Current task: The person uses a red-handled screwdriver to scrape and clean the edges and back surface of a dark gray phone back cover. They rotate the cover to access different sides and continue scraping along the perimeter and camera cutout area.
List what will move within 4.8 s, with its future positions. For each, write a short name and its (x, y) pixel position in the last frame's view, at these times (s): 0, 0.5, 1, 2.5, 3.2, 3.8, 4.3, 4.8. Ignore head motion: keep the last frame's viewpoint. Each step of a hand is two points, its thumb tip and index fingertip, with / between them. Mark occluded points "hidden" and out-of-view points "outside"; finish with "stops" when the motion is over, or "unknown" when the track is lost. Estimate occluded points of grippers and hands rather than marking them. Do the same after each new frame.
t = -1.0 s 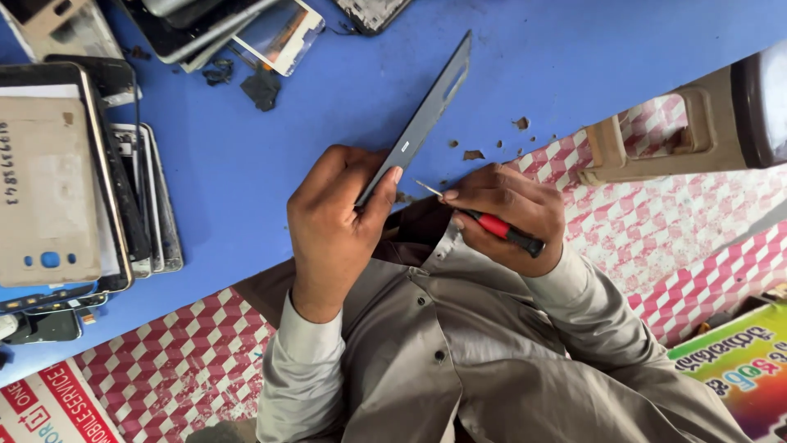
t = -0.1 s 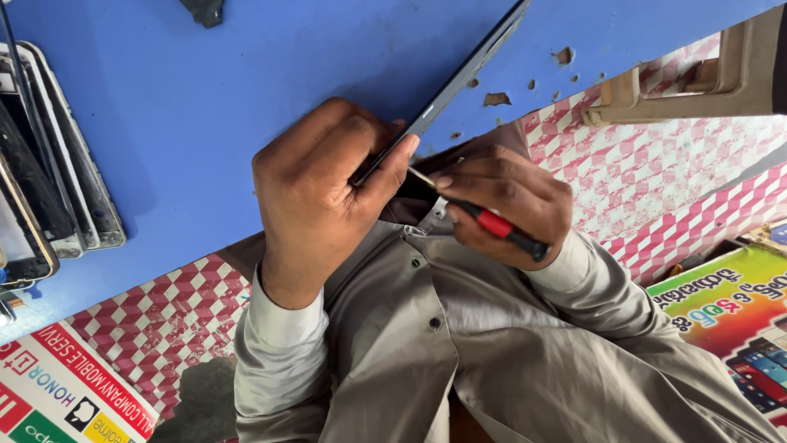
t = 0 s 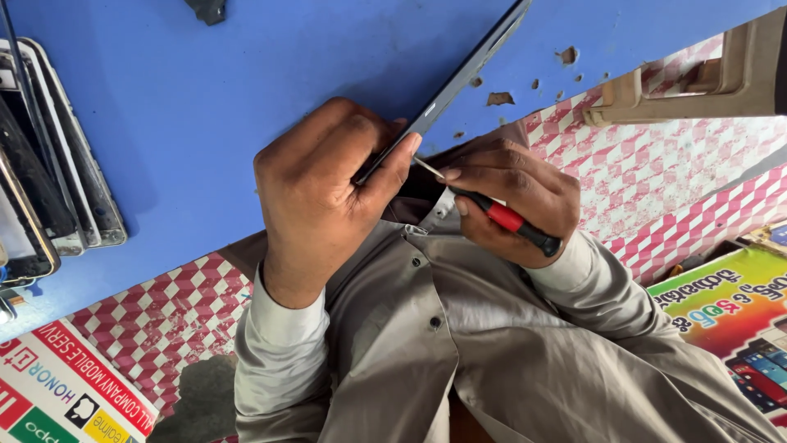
dark gray phone back cover: (448, 89) (415, 51) outside outside outside outside stops
red and black screwdriver: (494, 210) (508, 189) (551, 103) (476, 144) (507, 121) (513, 113) (513, 98) (517, 98)
left hand: (411, 134)/(379, 148) (400, 102)/(369, 100) (381, 43)/(351, 30) (409, 10)/outside (410, 8)/(383, 12) (409, 6)/(382, 2) (410, 6)/outside (409, 3)/outside
right hand: (458, 183)/(456, 166) (471, 166)/(471, 144) (554, 137)/(521, 66) (446, 133)/(449, 120) (477, 83)/(475, 81) (489, 70)/(482, 64) (501, 56)/(484, 49) (496, 58)/(489, 46)

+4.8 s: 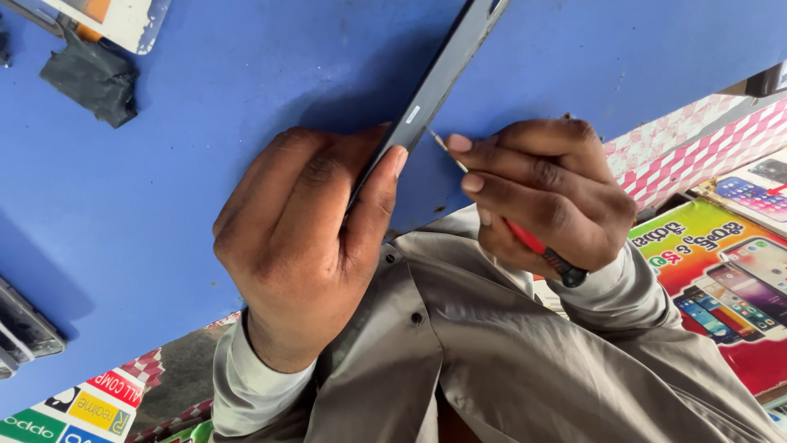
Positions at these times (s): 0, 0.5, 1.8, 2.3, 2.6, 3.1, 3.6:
red and black screwdriver: (513, 226) (500, 260) (492, 264) (491, 261) (490, 262) (490, 250) (484, 263)
left hand: (398, 144)/(370, 141) (397, 149)/(367, 153) (392, 150)/(366, 158) (394, 156)/(367, 162) stops
right hand: (490, 163)/(485, 173) (466, 207)/(451, 219) (458, 214)/(447, 221) (459, 212)/(446, 222) (462, 215)/(444, 227) (462, 213)/(457, 218) (452, 234)/(446, 237)

